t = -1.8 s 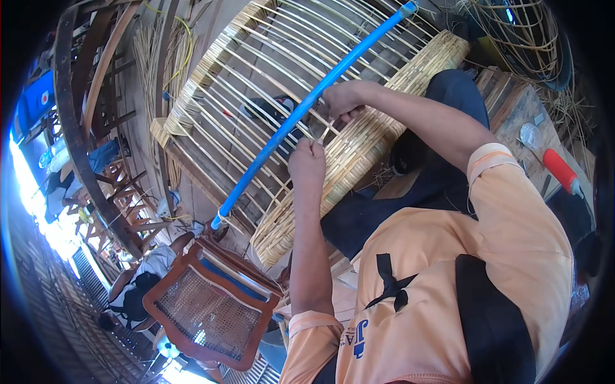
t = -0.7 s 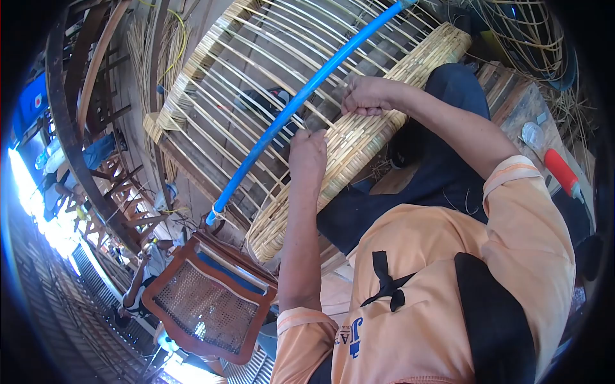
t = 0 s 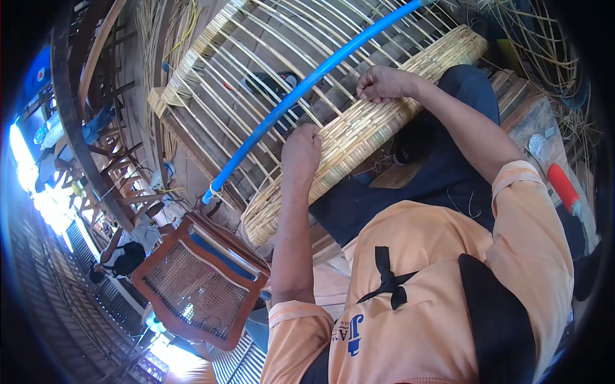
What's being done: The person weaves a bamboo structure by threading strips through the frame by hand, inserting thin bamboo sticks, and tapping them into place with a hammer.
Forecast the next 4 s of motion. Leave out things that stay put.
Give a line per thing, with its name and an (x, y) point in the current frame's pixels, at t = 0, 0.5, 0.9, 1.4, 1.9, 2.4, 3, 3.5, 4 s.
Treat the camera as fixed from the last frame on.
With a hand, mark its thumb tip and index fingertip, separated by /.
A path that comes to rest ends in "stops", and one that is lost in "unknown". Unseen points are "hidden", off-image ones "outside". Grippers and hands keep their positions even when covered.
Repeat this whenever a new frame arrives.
long bamboo weaving strip: (332, 121) (336, 119) (368, 92) (362, 97) (323, 127) hidden hidden (314, 138) (325, 128)
small knife: hidden hidden hidden hidden hidden hidden hidden (486, 191) (410, 126)
left hand: (316, 136)/(317, 133) (325, 141)/(319, 132) (358, 105)/(357, 100) (353, 103)/(353, 96) (309, 114)/(314, 110) (350, 109)/(344, 109) (344, 110)/(345, 111) (307, 141)/(305, 138) (321, 135)/(318, 135)
right hand: (363, 97)/(362, 98) (365, 92)/(366, 94) (383, 60)/(385, 66) (371, 92)/(373, 89) (370, 90)/(375, 90) (537, 112)/(530, 110) (524, 195)/(534, 183) (487, 129)/(479, 130) (369, 90)/(376, 86)

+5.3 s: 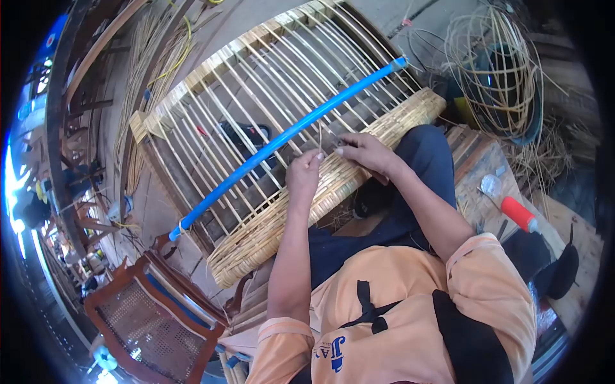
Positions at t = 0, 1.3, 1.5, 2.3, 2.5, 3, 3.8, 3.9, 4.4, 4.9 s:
long bamboo weaving strip: (320, 142) (322, 144) (321, 141) (334, 151) (337, 153) (340, 151) hidden hidden hidden hidden
small knife: (363, 164) (324, 153) (323, 149) (470, 182) (462, 226) stops
thin bamboo glue stick: (489, 198) (489, 198) (489, 198) (489, 198) (489, 198) (489, 198) (505, 203) (508, 201) (499, 192) (494, 194)
left hand: (318, 155)/(318, 151) (318, 161)/(321, 159) (320, 159)/(322, 160) (326, 161)/(325, 156) (332, 157)/(329, 154) (335, 155)/(327, 159) (477, 190)/(486, 174) (484, 197)/(493, 177) (488, 196)/(492, 174) (483, 197)/(484, 179)
right hand: (337, 150)/(333, 139) (323, 162)/(319, 153) (323, 157)/(321, 150) (471, 170)/(468, 172) (470, 223)/(469, 225) (494, 212)/(495, 205) (506, 221)/(507, 213) (510, 216)/(510, 206) (502, 206)/(499, 199) (499, 206)/(495, 202)

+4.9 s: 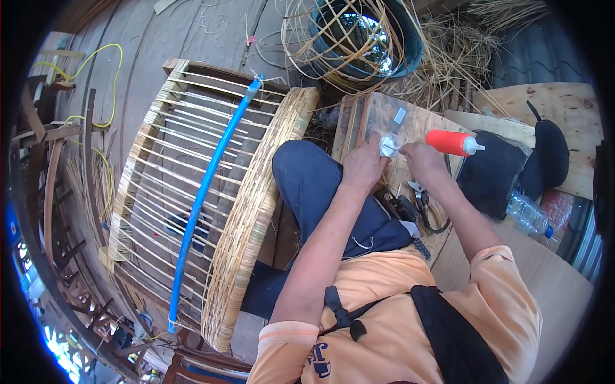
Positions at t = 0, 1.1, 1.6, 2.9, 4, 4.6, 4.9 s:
thin bamboo glue stick: (395, 149) (242, 190) (238, 190) (231, 183) (263, 160) (397, 146) (399, 148)
small clear glue cup: (389, 145) (378, 150) (378, 150) (378, 150) (378, 150) (391, 149) (390, 149)
left hand: (387, 159)/(376, 141) (230, 213)/(228, 212) (217, 211)/(224, 211) (219, 210)/(225, 211) (227, 210)/(222, 204) (387, 163)/(382, 138) (386, 162)/(382, 139)
right hand: (411, 156)/(405, 153) (249, 193)/(249, 192) (247, 193)/(244, 188) (240, 190)/(239, 186) (276, 173)/(274, 170) (410, 154)/(404, 150) (410, 158)/(407, 155)

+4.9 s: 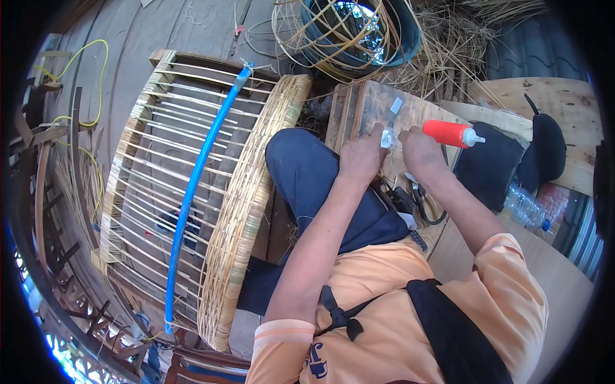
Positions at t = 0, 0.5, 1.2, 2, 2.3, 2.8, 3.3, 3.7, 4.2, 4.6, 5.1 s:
long bamboo weaving strip: hidden hidden (217, 205) (206, 199) (207, 200) (207, 200) (205, 201) (205, 201) (205, 199) (219, 202) (212, 200)
thin bamboo glue stick: (397, 138) (401, 143) (221, 172) (213, 189) (212, 183) (214, 179) (217, 188) (212, 180) (212, 181) (345, 92) hidden
left hand: (383, 152)/(379, 129) (383, 156)/(376, 136) (218, 210)/(216, 205) (208, 209)/(214, 209) (208, 209)/(214, 209) (209, 209)/(214, 210) (208, 209)/(213, 211) (208, 210)/(213, 211) (209, 212)/(214, 210) (217, 208)/(220, 207) (210, 209)/(214, 216)
right hand: (408, 148)/(405, 145) (419, 149)/(416, 144) (238, 167)/(230, 162) (224, 179)/(219, 176) (223, 177)/(220, 174) (224, 173)/(221, 172) (226, 179)/(223, 178) (222, 176)/(220, 174) (224, 174)/(219, 171) (366, 107)/(365, 98) (301, 146)/(300, 134)

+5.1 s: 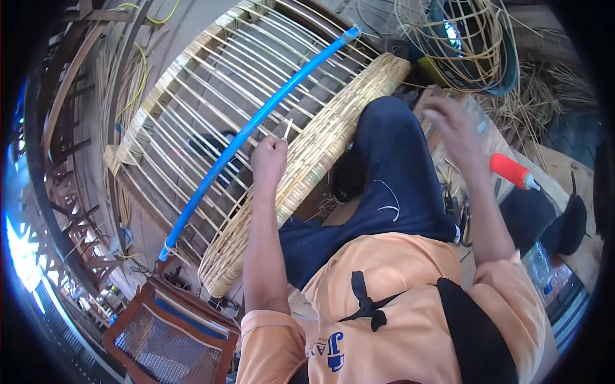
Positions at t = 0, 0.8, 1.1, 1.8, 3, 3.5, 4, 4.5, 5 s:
long bamboo weaving strip: (287, 132) (293, 131) (293, 135) (297, 137) (235, 204) (231, 213) (231, 211) (232, 209) (217, 223)
left hand: (283, 141)/(281, 150) (285, 137)/(286, 138) (285, 140)/(289, 140) (287, 144)/(288, 141) (182, 269)/(181, 269) (179, 267)/(188, 273) (173, 263)/(179, 271) (171, 263)/(175, 272) (246, 183)/(246, 177)
right hand: (429, 118)/(427, 108) (301, 122)/(305, 125) (302, 124)/(306, 127) (312, 128)/(303, 128) (293, 145)/(286, 140) (287, 149)/(284, 147) (288, 151)/(283, 150) (284, 152)/(282, 148) (285, 154)/(282, 156)

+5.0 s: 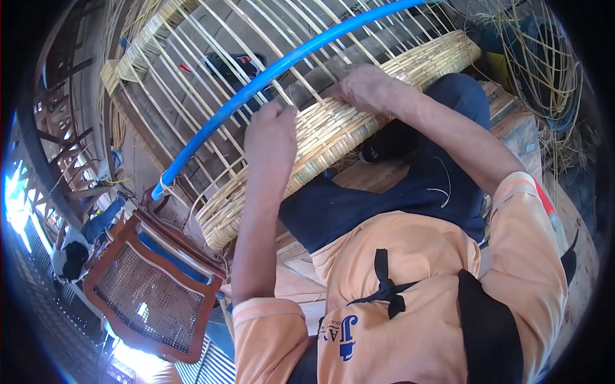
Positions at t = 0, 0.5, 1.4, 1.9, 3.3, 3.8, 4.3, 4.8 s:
woven bamboo frame with blue pipe: (264, 96) (264, 96) (264, 96) (264, 96) (264, 96) (252, 80) (238, 122) (237, 205)
long bamboo weaving strip: (235, 165) (240, 160) (239, 166) (264, 146) (250, 160) (238, 170) (216, 186) (216, 186)
left hand: (286, 121)/(286, 113) (300, 124)/(301, 115) (293, 133)/(293, 115) (345, 113)/(337, 96) (186, 199)/(191, 216) (174, 225)/(176, 225) (194, 229)/(207, 214) (228, 269)/(236, 253)
right hand: (341, 96)/(333, 97) (344, 102)/(331, 97) (336, 136)/(320, 120) (367, 95)/(352, 83) (335, 132)/(336, 95) (356, 88)/(356, 74) (369, 66)/(372, 62) (386, 96)/(385, 91)

